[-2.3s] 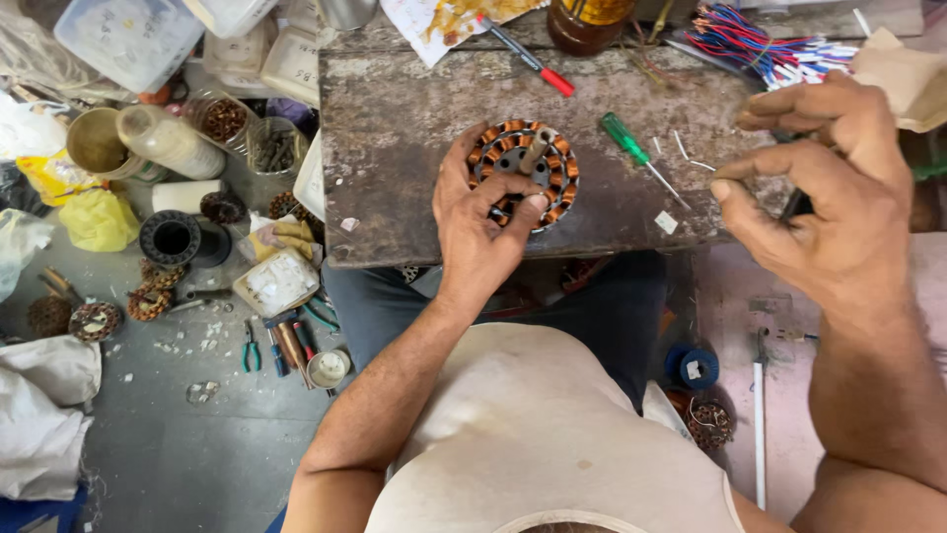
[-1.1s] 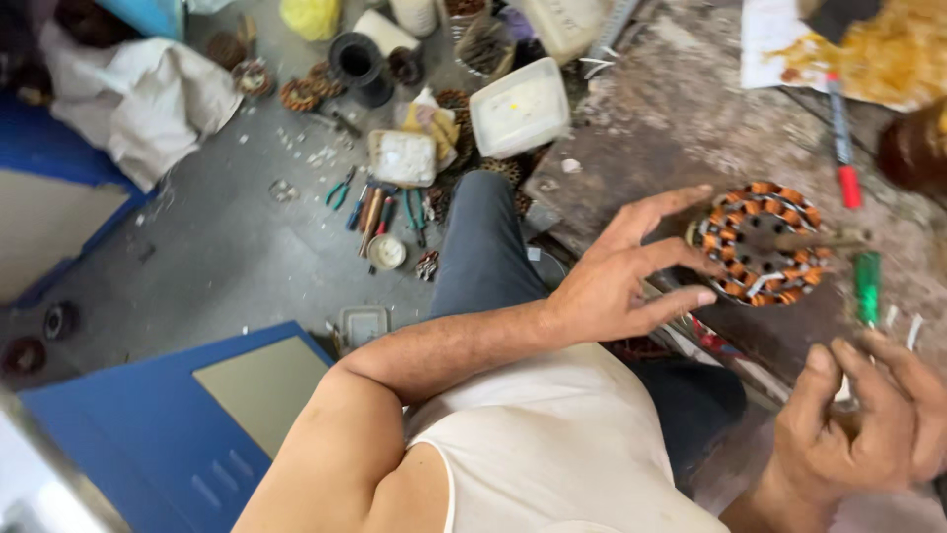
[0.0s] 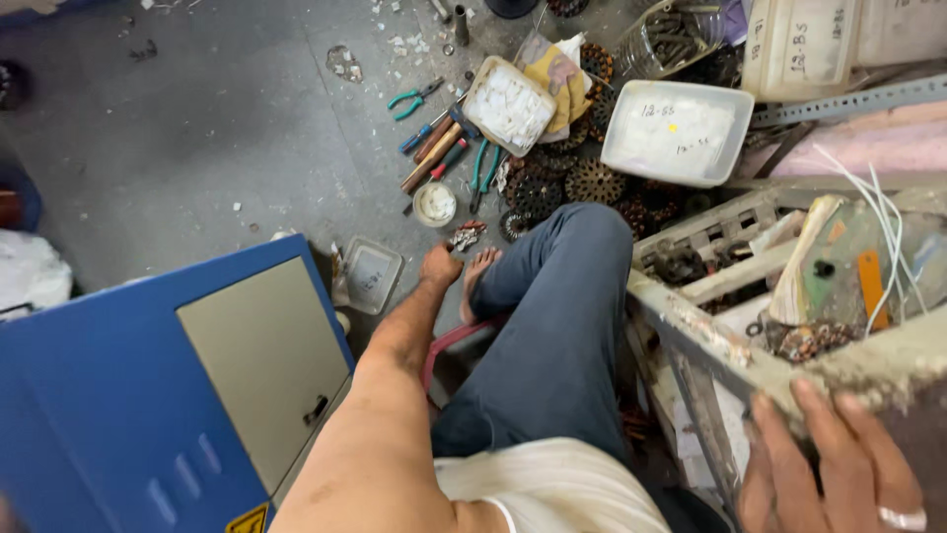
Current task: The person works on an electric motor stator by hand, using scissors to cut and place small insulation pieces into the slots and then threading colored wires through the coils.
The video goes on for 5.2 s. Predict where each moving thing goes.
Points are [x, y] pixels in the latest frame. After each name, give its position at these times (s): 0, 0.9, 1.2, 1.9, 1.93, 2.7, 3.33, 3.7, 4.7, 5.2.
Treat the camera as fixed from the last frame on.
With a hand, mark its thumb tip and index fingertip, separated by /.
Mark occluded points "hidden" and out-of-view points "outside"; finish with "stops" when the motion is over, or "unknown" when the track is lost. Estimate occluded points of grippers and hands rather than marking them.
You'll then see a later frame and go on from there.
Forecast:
small round plastic cup: [434, 204] [485, 234] [603, 235] [867, 459] [868, 463] hidden hidden hidden hidden hidden
small white insulation paper piece: hidden hidden hidden hidden hidden hidden hidden hidden [820, 519] outside
left hand: [463, 259]/[451, 240] [491, 258]/[476, 250] [570, 280]/[560, 259] [732, 428]/[783, 400] [735, 429]/[792, 399] [725, 422]/[741, 399] [740, 436]/[757, 413] [748, 447]/[764, 423] [815, 511]/[822, 499] outside

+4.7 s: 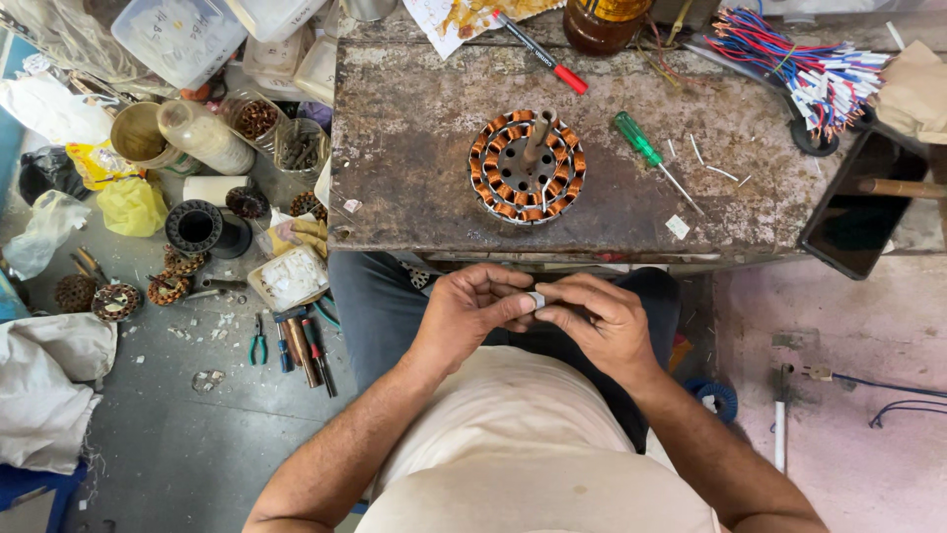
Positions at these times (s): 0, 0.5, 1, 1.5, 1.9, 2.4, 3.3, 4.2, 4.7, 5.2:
small white insulation paper piece: [536, 299] [564, 293] [578, 266] [593, 239] [606, 216] [567, 193] [554, 200] hidden hidden hidden
left hand: [526, 300]/[530, 286] [551, 308]/[553, 288] outside outside [531, 229]/[520, 189] [551, 203]/[556, 182] [551, 198]/[555, 182] [550, 197]/[554, 182] [548, 196]/[552, 177] [499, 187]/[496, 165]
right hand: [542, 314]/[545, 287] [569, 296]/[578, 279] [656, 469]/[682, 475] [675, 455]/[696, 455] [619, 219]/[623, 213] [577, 193]/[587, 191] [564, 198]/[587, 196] [563, 227]/[563, 202] [574, 252]/[580, 239] [568, 260]/[563, 252]

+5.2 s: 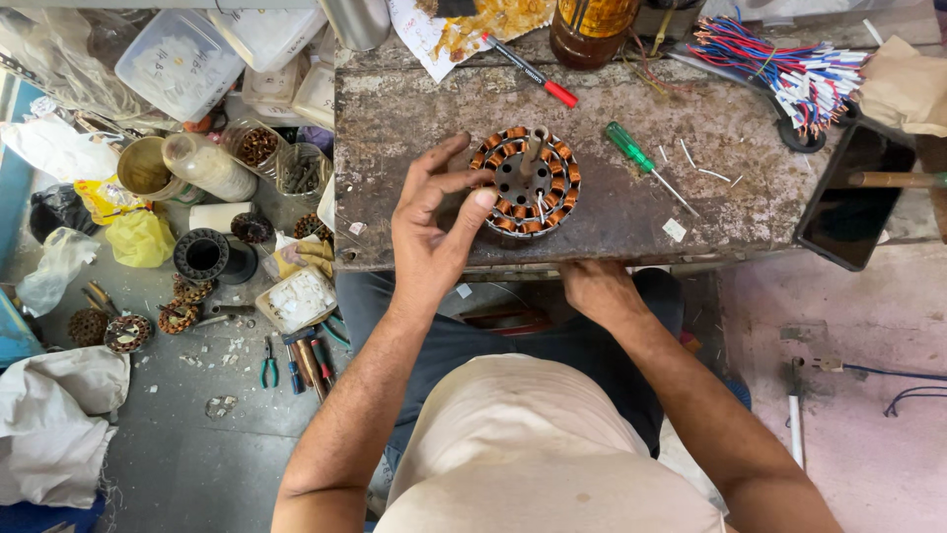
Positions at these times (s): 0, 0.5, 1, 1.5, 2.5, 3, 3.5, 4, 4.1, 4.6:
black-handled scissors: [768, 93] [768, 93] [768, 93] [768, 93] [768, 78] [779, 88] [740, 188] [725, 262] [718, 285] [647, 316]
small white insulation paper piece: hidden hidden hidden [592, 314] [552, 303] [558, 293] [567, 258] [586, 251] [602, 247] [628, 236]
left hand: [491, 199]/[487, 178] [467, 189]/[463, 169] [462, 198]/[457, 178] [572, 331]/[573, 308] [540, 305]/[537, 292] [554, 301]/[554, 287] [561, 273]/[562, 247] [582, 259]/[580, 240] [596, 255]/[595, 235] [624, 241]/[622, 227]
right hand: [570, 269]/[565, 262] [523, 192]/[519, 176] [559, 220]/[562, 198] [591, 325]/[611, 308] [770, 131]/[796, 109] [788, 119]/[818, 106] [728, 223]/[772, 198] [754, 295]/[732, 240] [718, 350]/[711, 268] [625, 415]/[618, 294]

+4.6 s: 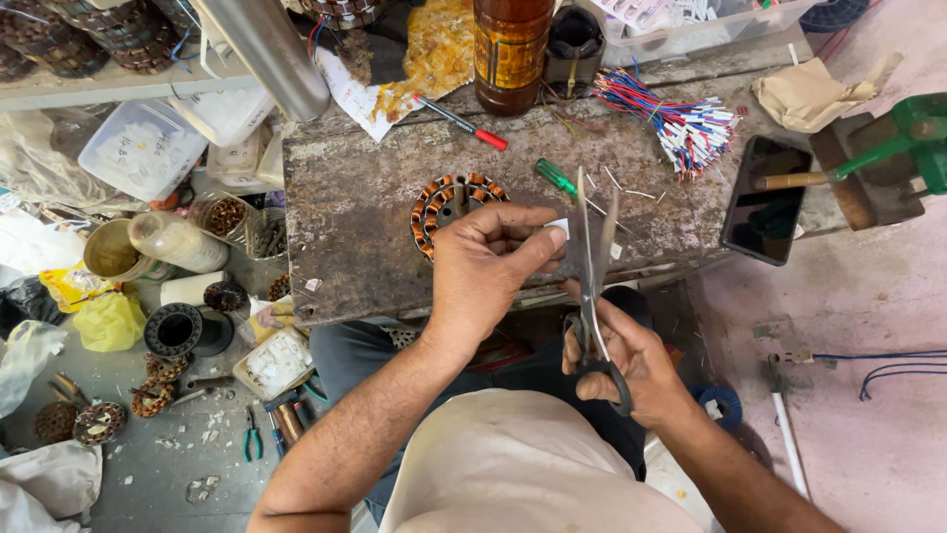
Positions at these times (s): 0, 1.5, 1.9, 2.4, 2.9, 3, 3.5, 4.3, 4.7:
copper-wound motor stator: [456, 209] [456, 209] [456, 209] [456, 209] [456, 209] [456, 209] [480, 208] [487, 202] [509, 199]
black-handled scissors: [589, 301] [575, 212] [527, 195] stops
small white insulation paper piece: [558, 228] [490, 280] [508, 280] [520, 288] [519, 279] [522, 257] [512, 244] [527, 243] [556, 245]
left hand: [554, 233]/[551, 221] [482, 290]/[481, 269] [500, 284]/[498, 268] [511, 302]/[510, 281] [508, 291]/[498, 278] [495, 258]/[480, 246] [497, 236]/[485, 226] [519, 232]/[508, 223] [544, 233]/[536, 223]
right hand: [586, 402]/[570, 288] [606, 279]/[578, 211] [528, 294]/[517, 259] [532, 295]/[527, 273] [531, 281]/[531, 279] [534, 263]/[534, 261] [524, 245]/[533, 249] [536, 246]/[556, 247] [562, 244]/[581, 254]

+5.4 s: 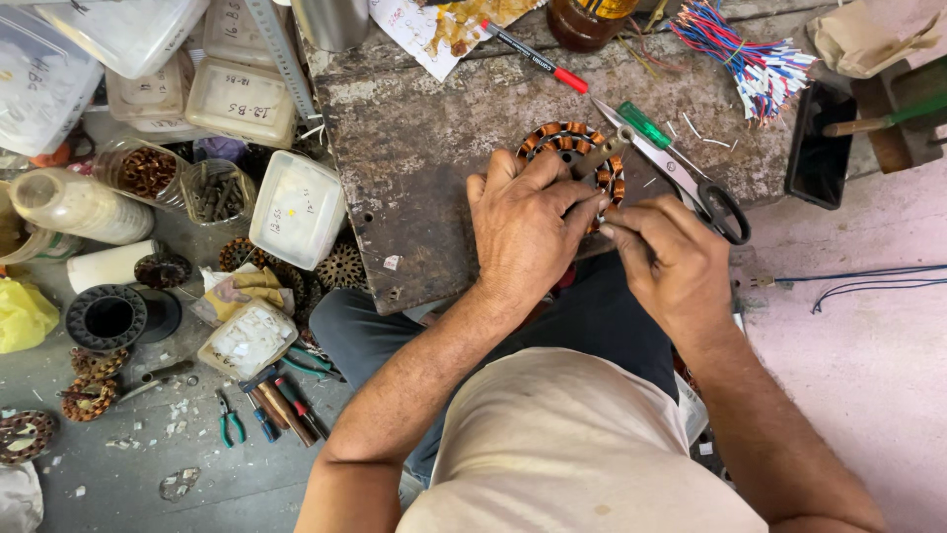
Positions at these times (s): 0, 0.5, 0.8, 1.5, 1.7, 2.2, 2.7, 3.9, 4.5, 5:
copper-wound motor stator: [571, 173] [559, 176] [529, 185] [492, 204] [480, 217] stops
black-handled scissors: [673, 169] [673, 169] [673, 169] [673, 169] [673, 169] [673, 169] [673, 169] [634, 284] [577, 310] [630, 273]
thin white insulation sleeve: [716, 142] [716, 142] [716, 142] [716, 142] [716, 142] [716, 142] [667, 155] [702, 357] [656, 359] [513, 376]
left hand: [600, 205]/[590, 196] [588, 204]/[575, 193] [547, 209]/[529, 191] [470, 215]/[443, 198] [465, 206]/[448, 191] [397, 214]/[375, 213] [530, 308]/[521, 290] [523, 254]/[511, 245] [520, 253]/[505, 248] [460, 271]/[446, 264]
right hand: [609, 228]/[614, 215] [595, 238]/[592, 222] [577, 245]/[577, 215] [568, 249]/[565, 231] [575, 247]/[574, 230] [614, 145]/[613, 127] [609, 162]/[621, 154] [616, 363]/[574, 254] [564, 391]/[534, 271] [584, 314]/[586, 214]

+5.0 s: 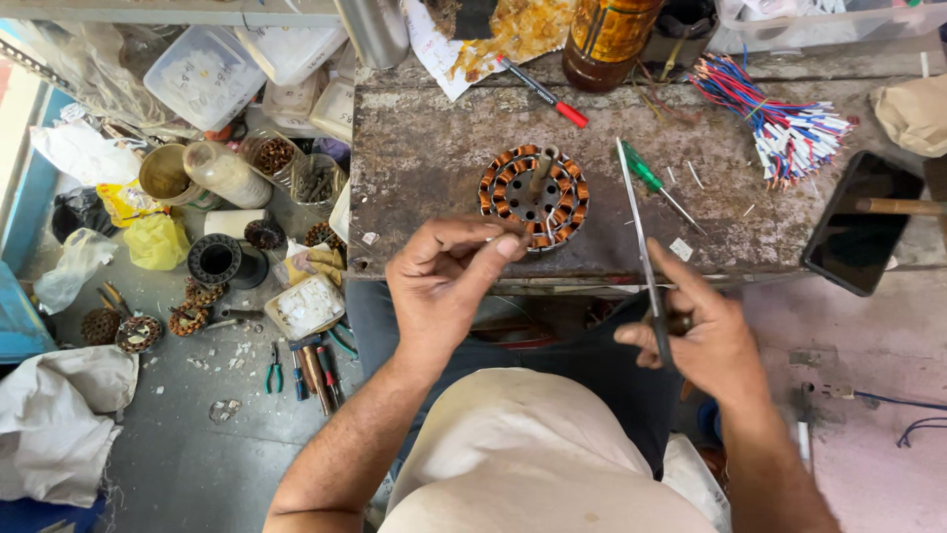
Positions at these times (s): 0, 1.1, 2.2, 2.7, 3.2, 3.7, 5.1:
copper-wound motor stator: [533, 197] [533, 197] [541, 214] [543, 218] [543, 219] [544, 219] [553, 213]
black-handled scissors: [651, 281] [598, 186] stops
thin white insulation sleeve: [496, 237] hidden hidden [587, 221] [568, 234] [570, 234] hidden
left hand: [507, 248]/[496, 237] [522, 247]/[508, 238] [576, 228]/[568, 215] [575, 219]/[571, 208] [577, 218]/[571, 210] [578, 218]/[573, 210] [575, 202]/[573, 196]
right hand: [613, 336]/[643, 244] [566, 228]/[566, 218] [589, 204]/[598, 204] [610, 188]/[621, 159] [598, 190]/[610, 166] [596, 192]/[605, 166] [566, 227]/[615, 125]

